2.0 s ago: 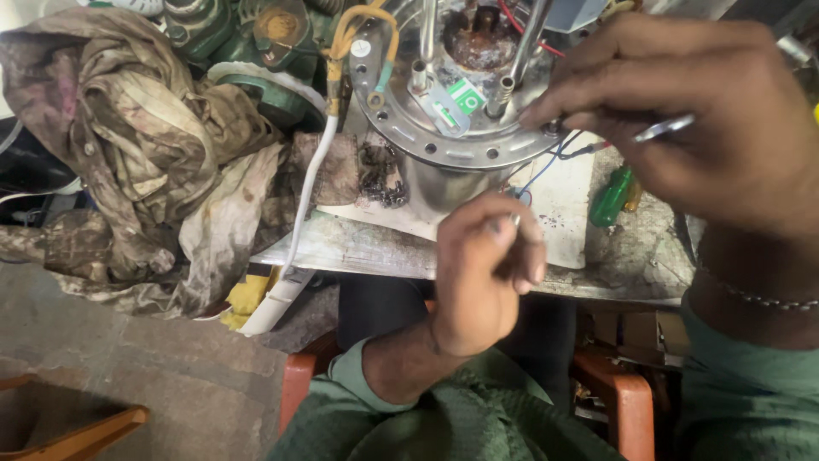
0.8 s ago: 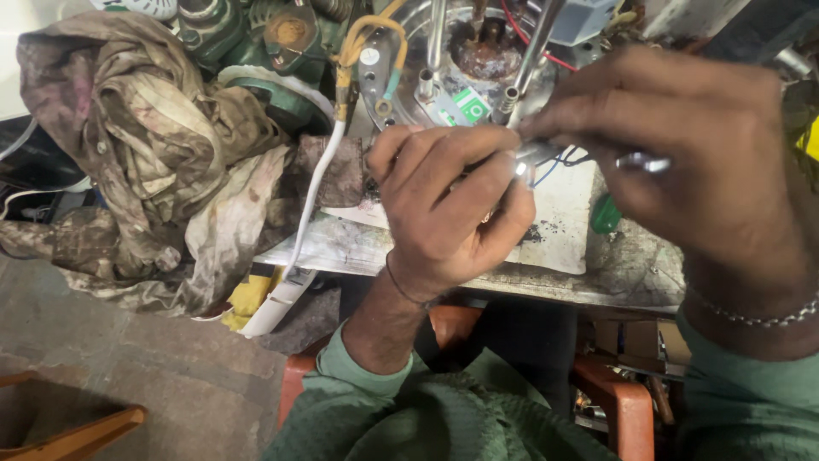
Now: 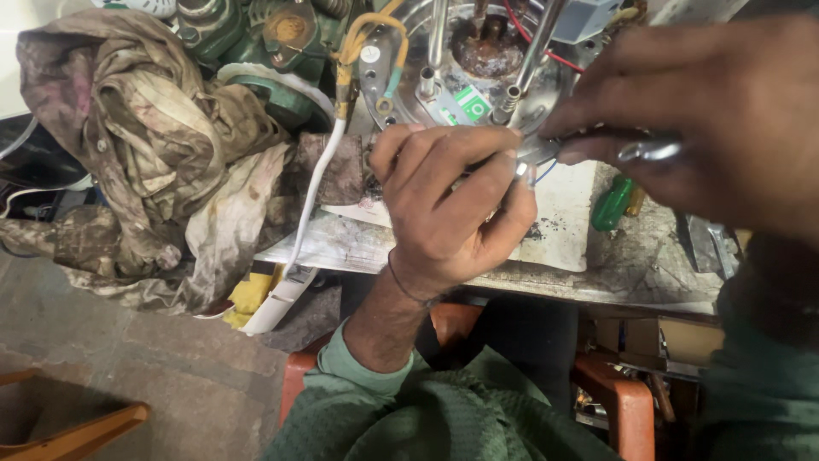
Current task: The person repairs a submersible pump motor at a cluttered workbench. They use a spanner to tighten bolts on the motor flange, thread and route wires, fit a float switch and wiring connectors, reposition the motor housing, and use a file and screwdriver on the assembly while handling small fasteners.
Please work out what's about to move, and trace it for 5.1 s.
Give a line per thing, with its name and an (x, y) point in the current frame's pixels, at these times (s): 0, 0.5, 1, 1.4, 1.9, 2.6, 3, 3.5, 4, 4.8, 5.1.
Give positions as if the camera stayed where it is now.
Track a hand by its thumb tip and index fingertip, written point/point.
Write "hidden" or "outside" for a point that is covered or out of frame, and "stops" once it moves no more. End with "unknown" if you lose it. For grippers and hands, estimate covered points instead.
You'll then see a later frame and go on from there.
small silver spanner: (650, 151) (771, 130) (700, 230) (686, 240) (667, 242) (649, 247) (630, 240) (626, 249) (621, 245) stops
small steel bolt: (553, 138) (623, 128) (588, 238) (572, 251) (558, 224) (579, 241) (574, 231) (573, 231) (573, 230) (563, 230) (561, 229)
small steel nut: (522, 169) (526, 185) (581, 240) (568, 252) (568, 248) (568, 243) (564, 232) (564, 233) (565, 230) (556, 230) (555, 230)
left hand: (519, 173)/(513, 166) (524, 197)/(515, 179) (560, 250)/(574, 226) (555, 254)/(559, 241) (546, 237)/(551, 219) (551, 253)/(564, 232) (547, 244)/(557, 220) (547, 245)/(557, 223) (547, 244)/(557, 224) (537, 242)/(549, 217) (538, 240)/(551, 217)
right hand: (580, 164)/(556, 129) (628, 151)/(624, 119) (597, 241)/(598, 216) (578, 248)/(584, 231) (569, 227)/(578, 208) (578, 229)/(589, 242) (571, 238)/(575, 223) (582, 230)/(586, 229) (586, 238)/(581, 227) (570, 237)/(576, 228) (572, 236)/(573, 227)

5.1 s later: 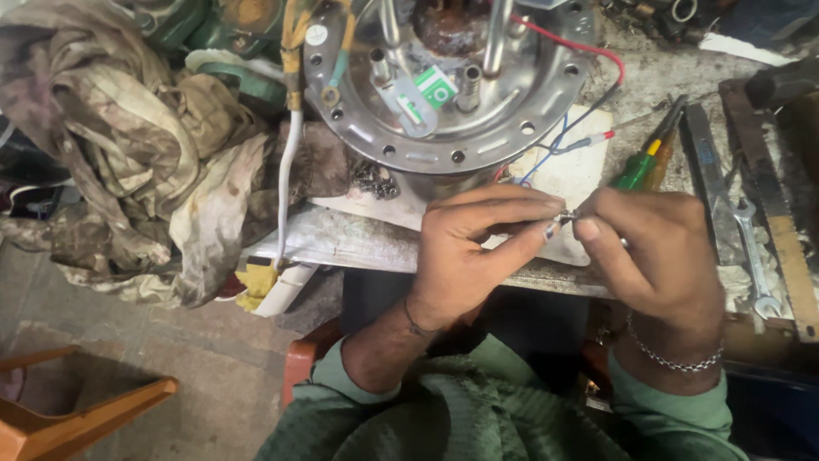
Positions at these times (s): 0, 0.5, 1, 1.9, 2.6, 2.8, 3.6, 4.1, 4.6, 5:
small silver spanner: (623, 241) (628, 218) (640, 207) (662, 184) stops
steel flanged cylindrical housing: (450, 183) (450, 183) (450, 183) (466, 157) (469, 149) (476, 157) (466, 159) (463, 153) (441, 177) (447, 172)
flanged lid assembly with coil, tubes and wires: (447, 60) (447, 60) (447, 60) (466, 53) (468, 39) (471, 47) (455, 29) (464, 51) (454, 52) (454, 52)
small steel bolt: (567, 218) (577, 217) (391, 198) hidden hidden hidden hidden hidden hidden hidden
left hand: (541, 229)/(555, 205) (547, 234)/(551, 217) (389, 210)/(383, 198) (540, 162)/(411, 53) (535, 127)/(422, 41) (543, 131)/(420, 41) (523, 126)/(408, 39) (528, 133)/(386, 60) (505, 160)/(352, 136) (513, 152)/(479, 103)
right hand: (579, 225)/(582, 214) (589, 206)/(601, 208) (639, 178)/(621, 155) (608, 41)/(613, 21) (523, 26)/(529, 16) (525, 23)/(531, 15) (520, 17)/(524, 12) (567, 3)/outside (672, 150)/(694, 149) (670, 130)/(691, 121)

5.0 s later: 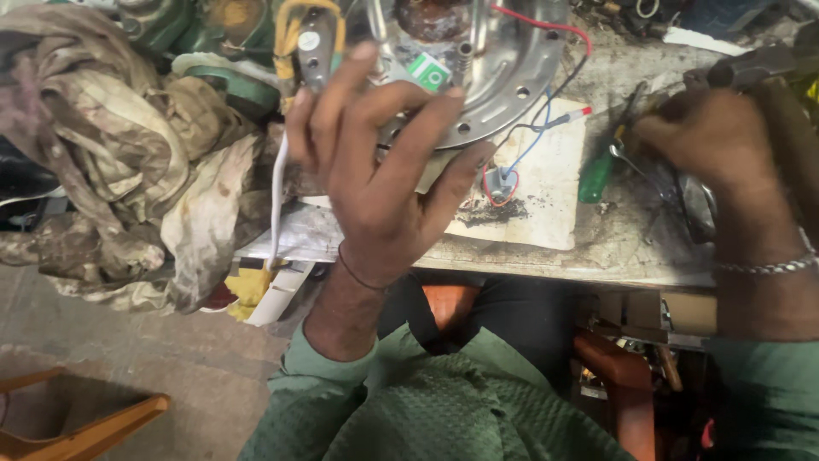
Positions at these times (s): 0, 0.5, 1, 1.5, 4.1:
amber-handled screwdriver: (642, 136) (629, 126) (553, 149) (562, 126) hidden
left hand: (492, 142)/(457, 96) (491, 144)/(469, 102) (520, 145)/(477, 102) (486, 129)/(483, 104) unknown
right hand: (643, 122)/(662, 113) (662, 171)/(673, 128) (613, 211)/(597, 165) (627, 177)/(589, 135) (679, 111)/(693, 103)

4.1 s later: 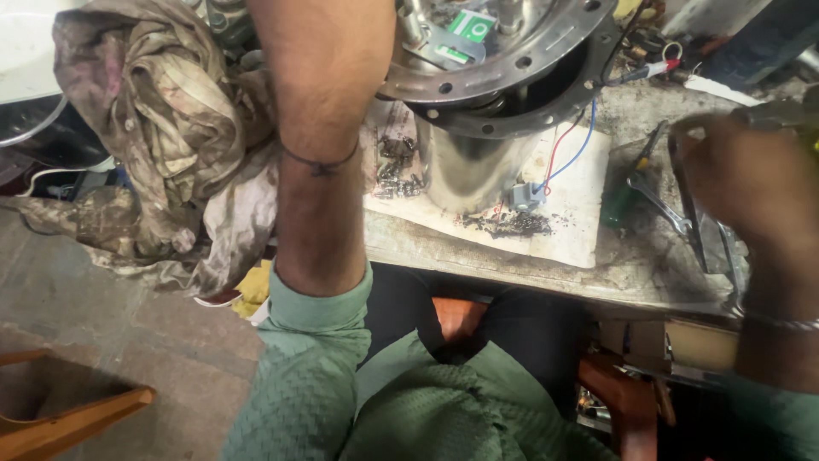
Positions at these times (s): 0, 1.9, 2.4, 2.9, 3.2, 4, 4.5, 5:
steel flanged cylindrical housing: (493, 141) (493, 141) (512, 111) (616, 83) (700, 94) (808, 196) (808, 228) (782, 218)
flanged lid assembly with coil, tubes and wires: hidden hidden hidden (218, 24) (283, 22) (456, 85) (469, 88) (473, 88)
right hand: (691, 154)/(704, 148) (535, 163)/(581, 119) (553, 131)/(604, 96) (671, 102)/(718, 71) (742, 129)/(775, 107) (781, 268)/outside (780, 308)/outside (751, 305)/outside

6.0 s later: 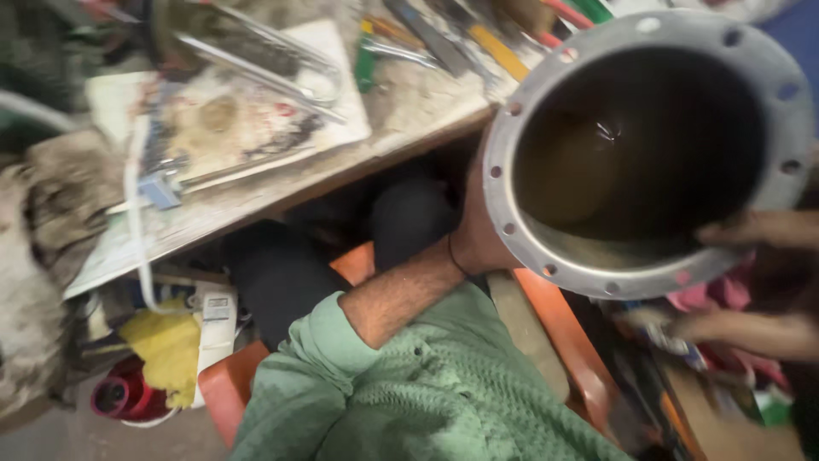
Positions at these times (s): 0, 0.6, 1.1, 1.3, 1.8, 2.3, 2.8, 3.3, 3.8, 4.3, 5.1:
steel flanged cylindrical housing: (644, 156) (692, 175) (646, 214) (613, 207) (538, 241) (556, 238) (544, 238) (563, 231) (543, 235) (607, 212) (538, 239)
left hand: (579, 243)/(536, 121) (588, 248)/(587, 162) (513, 246)/(501, 236) (512, 243)/(500, 237) (511, 243)/(504, 238) (511, 243)/(504, 240) (510, 244)/(504, 240) (513, 244)/(504, 240) (514, 242)/(507, 239) stops
right hand: (712, 253)/(724, 195) (688, 223)/(671, 228) (657, 254)/(650, 271) (623, 242)/(616, 248) (549, 263)/(544, 274) (567, 262)/(562, 275) (553, 259)/(550, 264) (581, 252)/(576, 270) (558, 252)/(558, 266) (625, 241)/(612, 249) (550, 258)/(545, 274)

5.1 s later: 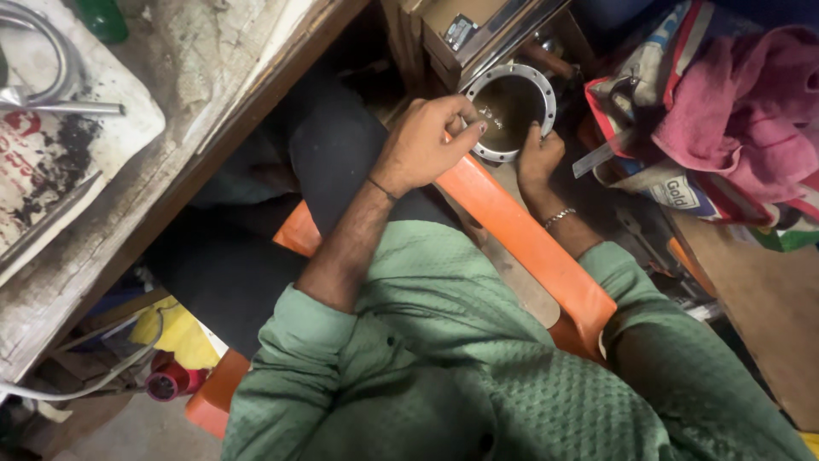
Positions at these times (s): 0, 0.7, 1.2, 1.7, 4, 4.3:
flanged lid assembly with coil, tubes and wires: (23, 61) (23, 61) (23, 61) (23, 61) outside outside
left hand: (480, 129)/(471, 124) (494, 127)/(484, 86) (247, 191)/(186, 169) (330, 217)/(300, 208) (330, 224)/(300, 229) (182, 258)/(113, 272)
right hand: (533, 113)/(530, 132) (537, 116)/(563, 93) (434, 19)/outside (54, 46)/outside outside outside

